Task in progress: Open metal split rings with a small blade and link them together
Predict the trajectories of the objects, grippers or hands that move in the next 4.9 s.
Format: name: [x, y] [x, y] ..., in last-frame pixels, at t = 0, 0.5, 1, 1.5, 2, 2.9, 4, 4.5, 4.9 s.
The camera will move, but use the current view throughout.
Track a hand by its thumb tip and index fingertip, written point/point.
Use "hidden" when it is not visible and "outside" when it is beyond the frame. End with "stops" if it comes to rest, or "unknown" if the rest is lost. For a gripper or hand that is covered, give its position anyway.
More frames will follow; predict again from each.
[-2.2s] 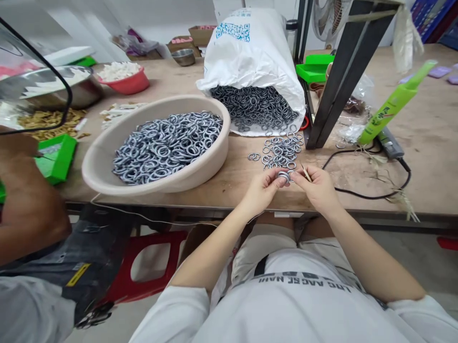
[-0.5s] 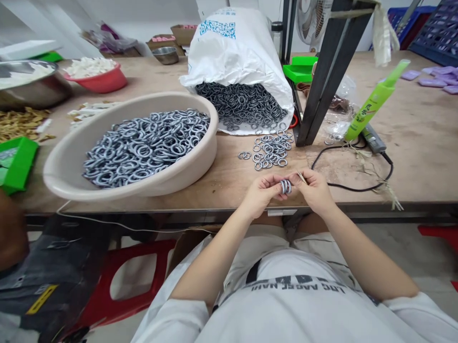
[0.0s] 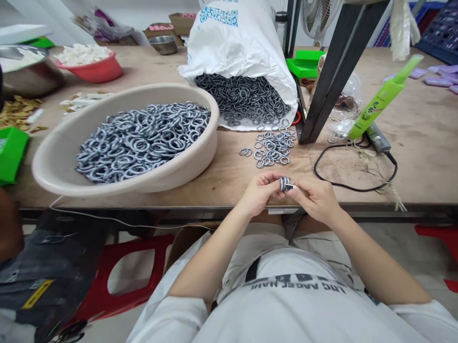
small blade with pale handle: [291, 188] [300, 180] [303, 174] [294, 176] [289, 181] [288, 179] [296, 186] [289, 186] [285, 185]
left hand: [287, 182]/[287, 179] [287, 183]/[286, 179] [284, 176]/[279, 175] [285, 179]/[280, 176] [281, 175]/[275, 176] [284, 181]/[278, 180] [288, 185]/[286, 179] [286, 179]/[280, 178] [284, 179]/[280, 179]
right hand: [289, 192]/[293, 198] [290, 183]/[291, 176] [292, 178]/[294, 171] [282, 178]/[278, 173] [287, 184]/[288, 187] [283, 183]/[283, 174] [283, 189]/[285, 181] [284, 191]/[291, 192] [283, 187]/[291, 191]

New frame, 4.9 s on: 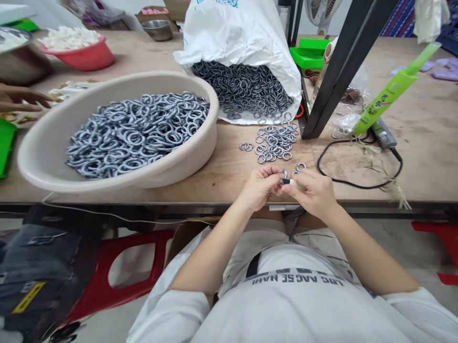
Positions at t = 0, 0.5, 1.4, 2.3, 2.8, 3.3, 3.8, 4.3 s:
small blade with pale handle: [288, 181] [302, 169] [302, 174] [209, 85] [305, 161] [302, 183] [300, 190] [284, 195]
bunch of metal rings: [285, 175] [289, 177] [265, 184] hidden hidden hidden hidden hidden
bunch of metal rings: hidden hidden hidden hidden [247, 148] [280, 179] [285, 191] [280, 190]
left hand: [287, 175]/[283, 176] [290, 179]/[291, 176] [264, 181]/[266, 182] unknown
right hand: [287, 184]/[294, 188] [295, 171]/[298, 167] [295, 178]/[296, 174] [203, 97]/[204, 96] [294, 162]/[292, 160] [283, 186]/[285, 184] [282, 196]/[284, 183] [283, 204]/[288, 208]

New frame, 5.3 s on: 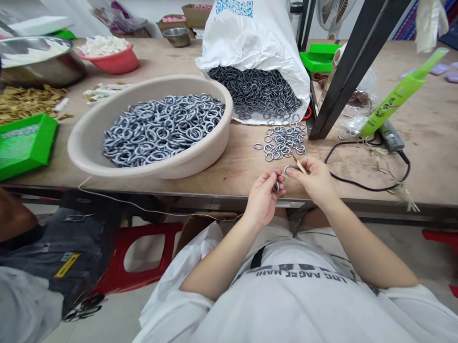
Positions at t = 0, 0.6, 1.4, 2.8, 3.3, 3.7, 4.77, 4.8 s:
small blade with pale handle: [300, 166] [295, 182] hidden [285, 190] [275, 160] [283, 168] hidden hidden
bunch of metal rings: [276, 187] [286, 181] [288, 197] [281, 184] [262, 190] [268, 192] [284, 200] [280, 196]
metal split ring: hidden hidden [266, 160] [266, 160] [266, 160] [272, 179] hidden hidden
left hand: [279, 174]/[280, 175] [283, 175]/[286, 191] [287, 184]/[285, 202] [275, 170]/[279, 191] [261, 178]/[266, 192] [262, 171]/[268, 177] [285, 188]/[282, 206] [283, 188]/[282, 205]
right hand: [287, 167]/[294, 168] [288, 187]/[287, 180] [294, 156]/[299, 163] [282, 198]/[292, 203] [271, 165]/[272, 160] [271, 169]/[273, 177] [292, 158]/[297, 170] [287, 159]/[292, 166]

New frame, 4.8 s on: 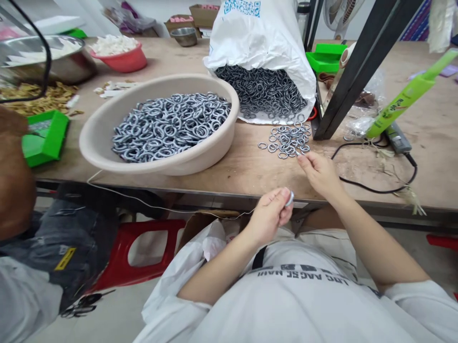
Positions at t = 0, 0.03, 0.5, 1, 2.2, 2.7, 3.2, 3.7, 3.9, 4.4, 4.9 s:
small blade with pale handle: hidden hidden [296, 160] [305, 178] [289, 184] [287, 147] [297, 173] [301, 179] [292, 188] [299, 157] [304, 177]
bunch of metal rings: [289, 198] [285, 195] [261, 188] [287, 185] [285, 185] [271, 188] [281, 174] [285, 188] [287, 188] [270, 193] [292, 191]
left hand: [291, 187]/[287, 204] [288, 186]/[286, 203] [266, 173]/[272, 177] [287, 174]/[286, 189] [284, 173]/[282, 189] [271, 176]/[277, 187] [281, 167]/[283, 177] [285, 173]/[286, 193] [287, 173]/[287, 189] [273, 171]/[271, 192] [293, 173]/[293, 184]
right hand: [297, 157]/[301, 169] [292, 158]/[297, 165] [283, 161]/[285, 172] [293, 179]/[287, 177] [287, 190]/[288, 199] [284, 150]/[286, 145] [284, 177]/[287, 178] [296, 183]/[294, 188] [290, 195]/[292, 203] [294, 161]/[298, 157] [293, 178]/[294, 178]

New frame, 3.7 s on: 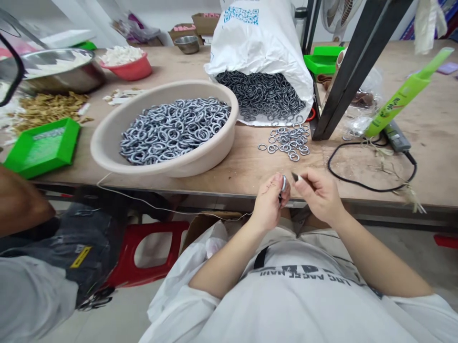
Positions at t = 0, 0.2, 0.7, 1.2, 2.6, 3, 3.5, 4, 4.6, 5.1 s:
small blade with pale handle: [298, 178] [289, 188] [298, 158] [301, 177] [297, 156] [305, 163] [299, 184] [291, 192] [298, 173] [307, 149]
bunch of metal rings: [283, 188] [284, 187] [268, 192] [290, 191] [281, 196] [269, 192] [288, 196] [285, 197] [286, 204] [273, 192]
left hand: [282, 173]/[283, 192] [284, 172]/[284, 188] [271, 171]/[269, 192] [290, 173]/[291, 184] [285, 183]/[282, 199] [272, 172]/[276, 179] [287, 176]/[291, 191] [284, 172]/[286, 191] [289, 177]/[289, 200] [277, 173]/[282, 177]
right hand: [293, 182]/[292, 187] [288, 194]/[290, 202] [293, 161]/[297, 157] [291, 177]/[292, 178] [290, 161]/[297, 161] [293, 161]/[294, 167] [288, 192]/[287, 180] [288, 199]/[298, 203] [298, 176]/[303, 187] [301, 152]/[306, 148]

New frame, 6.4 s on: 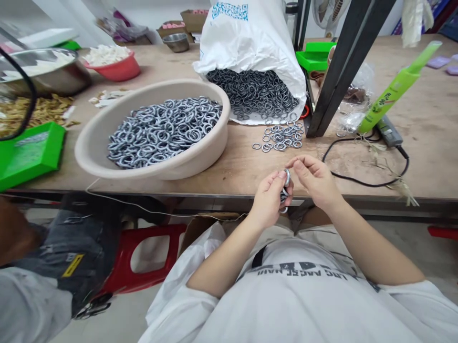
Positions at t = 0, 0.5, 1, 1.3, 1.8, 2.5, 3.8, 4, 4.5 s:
small blade with pale handle: [294, 174] [293, 180] [289, 174] [299, 166] [301, 170] [295, 173] [268, 144] [277, 170] [284, 177]
bunch of metal rings: [285, 191] [285, 196] [112, 117] hidden hidden hidden hidden hidden hidden
metal split ring: hidden hidden hidden [289, 173] [287, 179] [281, 181] [247, 176] [263, 179] hidden
metal split ring: hidden hidden hidden hidden hidden hidden hidden [264, 162] [275, 175]
left hand: [288, 170]/[288, 185] [293, 181]/[290, 195] [188, 101]/[201, 127] [177, 113]/[160, 99] [286, 172]/[289, 186] [280, 168]/[280, 192] [245, 166]/[253, 166] [258, 165]/[268, 170] [275, 172]/[279, 183]
right hand: [295, 164]/[291, 170] [292, 183]/[299, 196] [284, 179]/[285, 173] [289, 172]/[292, 170] [288, 168]/[288, 177] [290, 178]/[289, 184] [264, 148]/[265, 149] [268, 170]/[268, 171] [271, 182]/[274, 171]

